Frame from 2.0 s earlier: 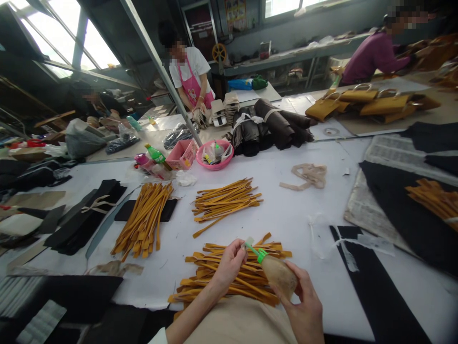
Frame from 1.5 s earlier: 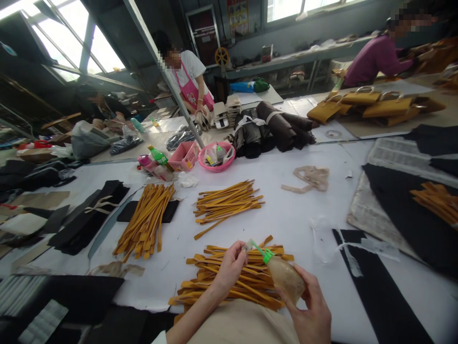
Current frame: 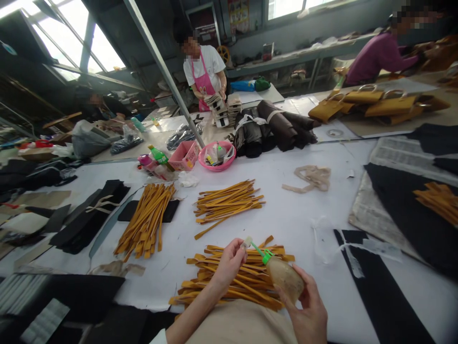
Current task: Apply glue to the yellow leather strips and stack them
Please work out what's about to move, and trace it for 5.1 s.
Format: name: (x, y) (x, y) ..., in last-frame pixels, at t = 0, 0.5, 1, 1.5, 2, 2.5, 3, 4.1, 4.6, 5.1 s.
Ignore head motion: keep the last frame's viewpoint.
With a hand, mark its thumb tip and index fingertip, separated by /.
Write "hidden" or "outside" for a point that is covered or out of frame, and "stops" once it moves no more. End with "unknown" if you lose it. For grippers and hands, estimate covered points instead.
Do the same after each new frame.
glue bottle with green nozzle: (283, 276) (281, 272) (279, 275) (285, 270) (277, 268) (304, 262) (304, 258) (310, 261) (305, 260) (301, 259)
yellow leather strip: (230, 261) (230, 261) (230, 261) (230, 260) (229, 259) (227, 251) (218, 220) (219, 227) (215, 226) hidden
left hand: (248, 245)/(246, 250) (249, 245)/(246, 250) (249, 245)/(247, 249) (249, 244)/(246, 248) (248, 244)/(245, 247) (241, 237)/(243, 235) (243, 209)/(241, 202) (259, 243)/(259, 245) (240, 222)/(238, 223) (244, 227)/(244, 236)
right hand: (279, 284)/(291, 266) (279, 281)/(291, 265) (276, 281)/(289, 264) (281, 278)/(295, 263) (276, 276)/(286, 260) (299, 263)/(311, 255) (301, 260)/(313, 254) (307, 262)/(319, 257) unknown

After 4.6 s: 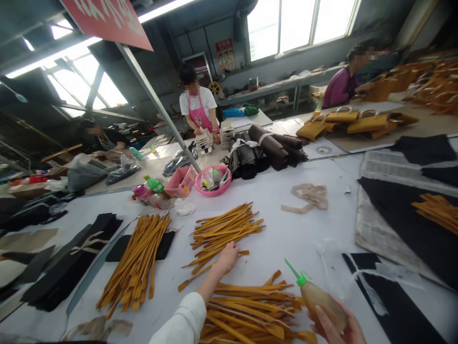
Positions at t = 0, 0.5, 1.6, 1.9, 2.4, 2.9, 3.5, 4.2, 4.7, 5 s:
glue bottle with green nozzle: (316, 303) (311, 302) outside (258, 342) (236, 336) (234, 326) (235, 325) (232, 317) (235, 310) (233, 305)
yellow leather strip: hidden (227, 280) (220, 310) (202, 312) (192, 308) (191, 305) (187, 306) stops
left hand: (240, 254)/(239, 256) (245, 262)/(245, 273) (231, 291)/(236, 301) (209, 292)/(212, 303) (199, 284)/(202, 296) (198, 283)/(203, 289) (194, 283)/(200, 289) stops

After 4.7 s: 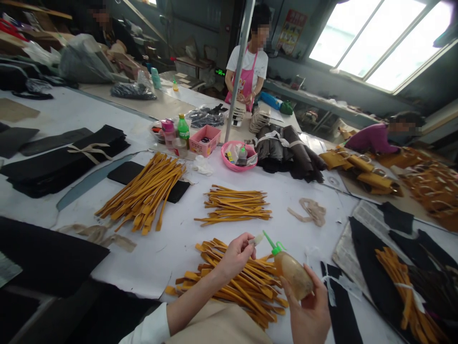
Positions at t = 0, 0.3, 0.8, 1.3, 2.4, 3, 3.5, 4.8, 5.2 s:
glue bottle with green nozzle: (292, 273) (290, 269) (287, 283) (288, 282) (289, 282) (313, 276) (335, 300) (313, 285) (313, 285)
yellow leather strip: (237, 254) (237, 254) (234, 254) (234, 253) (234, 254) (237, 219) (249, 228) stops
left hand: (257, 243)/(257, 247) (258, 244)/(258, 247) (255, 242)/(256, 245) (254, 241)/(255, 245) (256, 242)/(255, 247) (272, 219)/(268, 222) (278, 267)/(276, 264) (276, 256)/(262, 263) (278, 256)/(266, 262)
right hand: (285, 280)/(305, 268) (284, 275)/(303, 265) (280, 287)/(297, 273) (282, 288)/(300, 274) (285, 286)/(297, 274) (320, 274)/(310, 266) (341, 299)/(332, 294) (319, 287)/(312, 277) (319, 287)/(312, 276)

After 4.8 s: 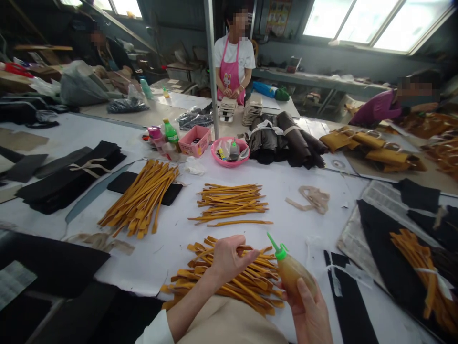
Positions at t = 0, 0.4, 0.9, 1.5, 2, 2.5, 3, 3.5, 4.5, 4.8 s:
glue bottle with green nozzle: (294, 275) (294, 275) (297, 277) (301, 278) (286, 279) (289, 278) (283, 277) (288, 272) (283, 280) (282, 279)
left hand: (254, 248)/(238, 256) (255, 248)/(243, 255) (250, 240)/(250, 254) (258, 239)/(255, 253) (252, 241)/(251, 251) (250, 239)/(250, 249) stops
right hand: (297, 277)/(295, 267) (297, 277)/(295, 266) (299, 279)/(299, 267) (301, 281)/(310, 267) (283, 286)/(298, 270) (283, 286)/(300, 271) (279, 285)/(293, 268) (282, 282)/(300, 267) (278, 289)/(295, 273) (278, 287)/(295, 271)

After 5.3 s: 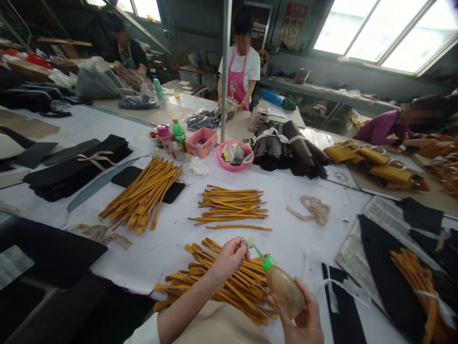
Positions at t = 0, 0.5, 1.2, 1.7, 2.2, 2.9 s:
glue bottle with green nozzle: (284, 289) (284, 280) (288, 286) (291, 279) (282, 278) (307, 282)
yellow leather strip: (230, 259) (230, 260) (230, 261) (230, 260) (230, 259) (240, 232)
left hand: (251, 242)/(247, 252) (251, 243)/(249, 251) (250, 248)/(250, 257) (252, 244)/(249, 253) (252, 244)/(250, 252) (264, 229)/(266, 232)
right hand: (276, 295)/(295, 281) (278, 287)/(296, 274) (282, 297)/(294, 275) (283, 286)/(301, 272) (281, 280)/(294, 268) (307, 282)/(310, 280)

